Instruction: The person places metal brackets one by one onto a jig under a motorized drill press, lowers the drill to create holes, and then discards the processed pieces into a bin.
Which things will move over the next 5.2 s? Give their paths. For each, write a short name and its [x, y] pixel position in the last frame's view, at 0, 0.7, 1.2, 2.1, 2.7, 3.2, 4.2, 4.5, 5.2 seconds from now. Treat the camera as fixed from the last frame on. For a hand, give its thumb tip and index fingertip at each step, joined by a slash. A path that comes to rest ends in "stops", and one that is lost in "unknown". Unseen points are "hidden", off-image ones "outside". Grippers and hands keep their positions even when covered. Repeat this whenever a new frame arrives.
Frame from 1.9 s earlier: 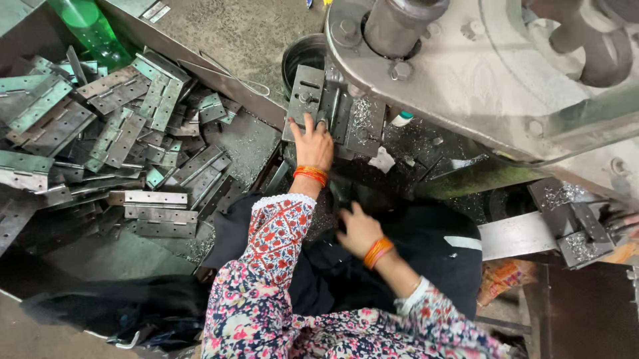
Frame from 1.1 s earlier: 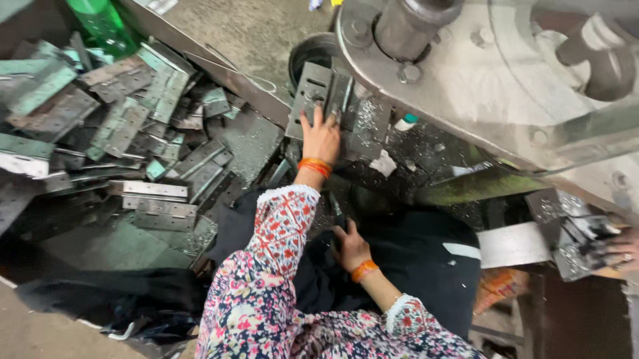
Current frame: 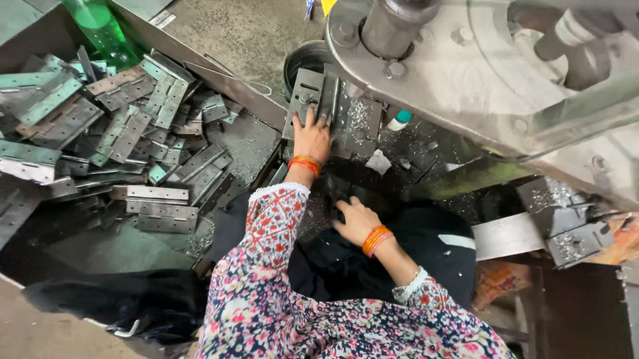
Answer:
steel hinge: [334, 102] [329, 135] [359, 142] [327, 121] [330, 119] [330, 117] [331, 105] [334, 93] [333, 98]
bent metal lever with black knob: [335, 199] [337, 197] [346, 180] [346, 180] [335, 210] [334, 194] [334, 209] [334, 192] [337, 197]
left hand: [326, 133]/[327, 118] [327, 153]/[327, 138] [331, 135]/[331, 121] [317, 157]/[319, 140] [319, 148]/[323, 133] [318, 146]/[317, 139] [321, 136]/[318, 129] [319, 129]/[318, 124] [324, 130]/[323, 116]
right hand: [337, 224]/[339, 206] [335, 215]/[340, 195] [370, 158]/[378, 147] [355, 147]/[349, 138] [336, 250]/[339, 213] [336, 219]/[338, 201] [329, 239]/[328, 221] [331, 226]/[331, 208] [335, 234]/[336, 211]

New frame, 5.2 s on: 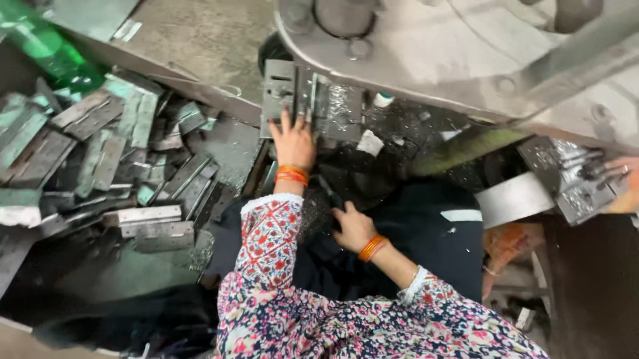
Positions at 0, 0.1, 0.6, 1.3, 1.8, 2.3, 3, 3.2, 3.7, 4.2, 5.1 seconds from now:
steel hinge: hidden hidden hidden hidden [203, 206] [303, 137] [310, 117] [309, 114] [309, 115] [303, 108] [306, 110]
bent metal lever with black knob: [332, 196] [329, 190] [334, 208] [306, 202] [309, 199] [320, 202] [322, 199] [320, 197] [325, 216] stops
left hand: [308, 130]/[306, 115] [307, 131]/[306, 116] [310, 122]/[305, 110] [195, 224]/[185, 206] [195, 214]/[180, 201] [302, 164]/[306, 154] [309, 170]/[320, 144] [306, 166]/[321, 141] [307, 156]/[308, 138] [302, 139]/[299, 132] [301, 139]/[300, 130]
right hand: [334, 233]/[333, 211] [329, 219]/[331, 202] [335, 237]/[333, 220] [325, 220]/[325, 205] [325, 221]/[325, 207] [326, 222]/[327, 206] [321, 228]/[323, 209] [321, 222]/[323, 203] [330, 246]/[327, 230] [323, 239]/[322, 222] [328, 238]/[326, 219]

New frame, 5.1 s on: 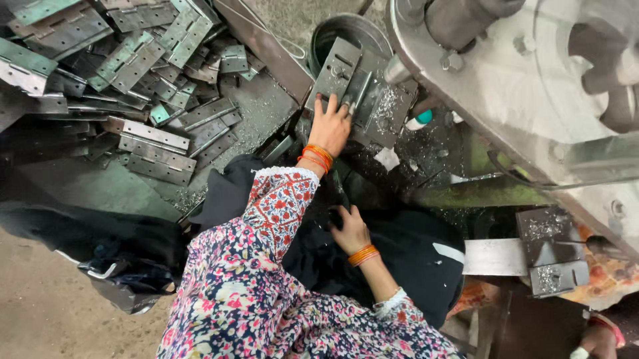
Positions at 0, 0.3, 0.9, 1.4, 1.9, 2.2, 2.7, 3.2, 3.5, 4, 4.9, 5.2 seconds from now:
steel hinge: [361, 94] [364, 89] [365, 79] [376, 63] [353, 105] [357, 102] [355, 116] [372, 132] [373, 128] [355, 116] [354, 108] [355, 99]
bent metal lever with black knob: [340, 197] [342, 189] [340, 186] [341, 192] [346, 185] [351, 185] [354, 186] [357, 196] [357, 196] [357, 196] [333, 201] [338, 188]
left hand: [345, 120]/[346, 110] [351, 113]/[352, 104] [346, 113]/[350, 98] [355, 92]/[360, 75] [334, 138]/[334, 129] [334, 136]/[343, 116] [335, 142]/[342, 125] [345, 126]/[341, 115] [330, 112]/[333, 82] [337, 143]/[342, 122] [338, 130]/[343, 119] [335, 129]/[340, 115]
right hand: [331, 222]/[336, 204] [336, 210]/[342, 195] [335, 209]/[341, 193] [330, 220]/[333, 205] [334, 205]/[341, 191] [338, 203]/[343, 190] [338, 203]/[344, 190] [378, 157]/[398, 139] [386, 151]/[395, 144] [344, 165]/[348, 148] [321, 227]/[326, 211] [329, 214]/[335, 196]

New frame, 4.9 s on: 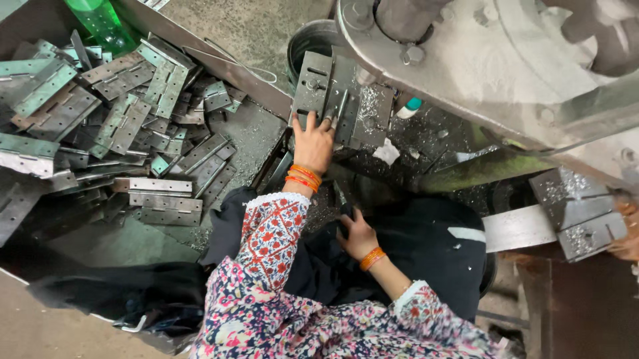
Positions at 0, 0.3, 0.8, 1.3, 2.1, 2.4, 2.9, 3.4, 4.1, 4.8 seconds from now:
steel hinge: [340, 112] [339, 102] [341, 94] [338, 88] [349, 74] [342, 80] [342, 80] [342, 80] [342, 80] hidden
shiny steel hinge: [162, 192] [162, 192] [162, 192] [162, 192] [162, 192] [162, 192] [154, 195] [170, 198] [302, 145] [337, 99]
bent metal lever with black knob: [341, 204] [342, 192] [340, 200] [335, 204] [343, 200] [338, 195] [324, 182] [331, 179] [341, 181] [340, 185]
left hand: [330, 137]/[332, 124] [327, 136]/[328, 121] [330, 132]/[331, 119] [330, 122]/[330, 111] [337, 114]/[337, 96] [309, 123]/[297, 98] [174, 198]/[170, 181] [180, 189]/[188, 170] [281, 130]/[278, 84] [323, 151]/[322, 141]
right hand: [336, 232]/[338, 215] [340, 219]/[342, 200] [336, 231]/[336, 212] [331, 236]/[332, 219] [337, 230]/[338, 214] [344, 214]/[343, 199] [340, 198]/[341, 186] [343, 198]/[343, 187] [340, 204]/[341, 190] [333, 214]/[335, 190]

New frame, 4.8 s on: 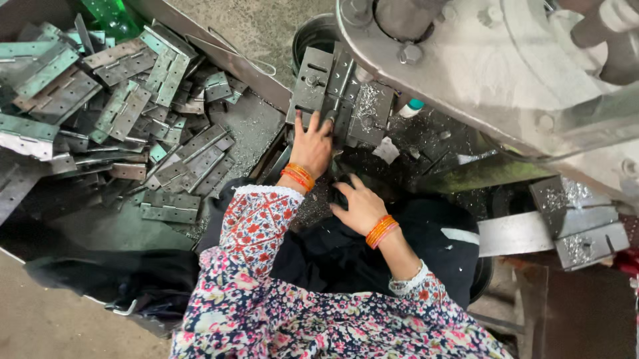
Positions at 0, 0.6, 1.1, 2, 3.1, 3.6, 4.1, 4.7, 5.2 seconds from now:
shiny steel hinge: [341, 95] [341, 87] [336, 90] [336, 87] [336, 83] [331, 120] [333, 140] [339, 134] [333, 117]
bent metal lever with black knob: [339, 179] [337, 201] [338, 183] [334, 204] [334, 195] [332, 189] [339, 178] [346, 200] [346, 200]
left hand: [326, 146]/[325, 136] [333, 128]/[331, 122] [330, 125]/[328, 116] [333, 118]/[331, 111] [331, 118]/[331, 101] [316, 148]/[319, 130] [321, 145]/[324, 129] [311, 118]/[308, 89] [328, 154]/[325, 131]
right hand: [332, 208]/[335, 185] [332, 235]/[332, 211] [335, 208]/[340, 189] [327, 233]/[330, 217] [334, 220]/[337, 204] [328, 209]/[331, 194] [337, 194]/[348, 165] [362, 158]/[362, 139] [341, 169]/[336, 139]

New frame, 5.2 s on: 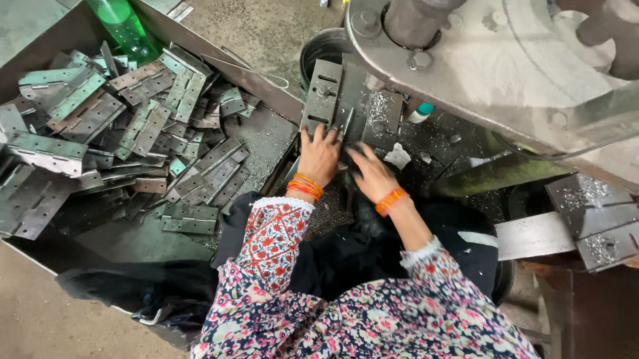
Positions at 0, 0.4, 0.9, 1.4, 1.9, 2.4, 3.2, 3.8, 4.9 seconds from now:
shiny steel hinge: [347, 127] [346, 115] [351, 115] [351, 107] [353, 94] [352, 81] stops
steel hinge: [189, 218] [189, 218] [189, 218] [189, 218] [189, 218] [189, 218] [189, 218] [197, 218] [284, 120]
bent metal lever with black knob: [361, 206] [350, 200] [350, 196] [351, 207] [350, 212] [349, 195] [335, 190] [337, 187] [350, 182]
left hand: [341, 162]/[337, 139] [336, 142]/[336, 136] [336, 140]/[337, 133] [338, 132]/[337, 121] [342, 125]/[341, 120] [342, 118]/[342, 103] [260, 157]/[254, 144] [194, 224]/[201, 196] [271, 127]/[241, 82]
right hand: [355, 175]/[348, 146] [347, 226]/[345, 205] [351, 224]/[351, 203] [346, 236]/[349, 215] [344, 241]/[347, 221] [347, 212]/[349, 196] [346, 208]/[346, 193] [348, 206]/[348, 192] [349, 208]/[351, 193]

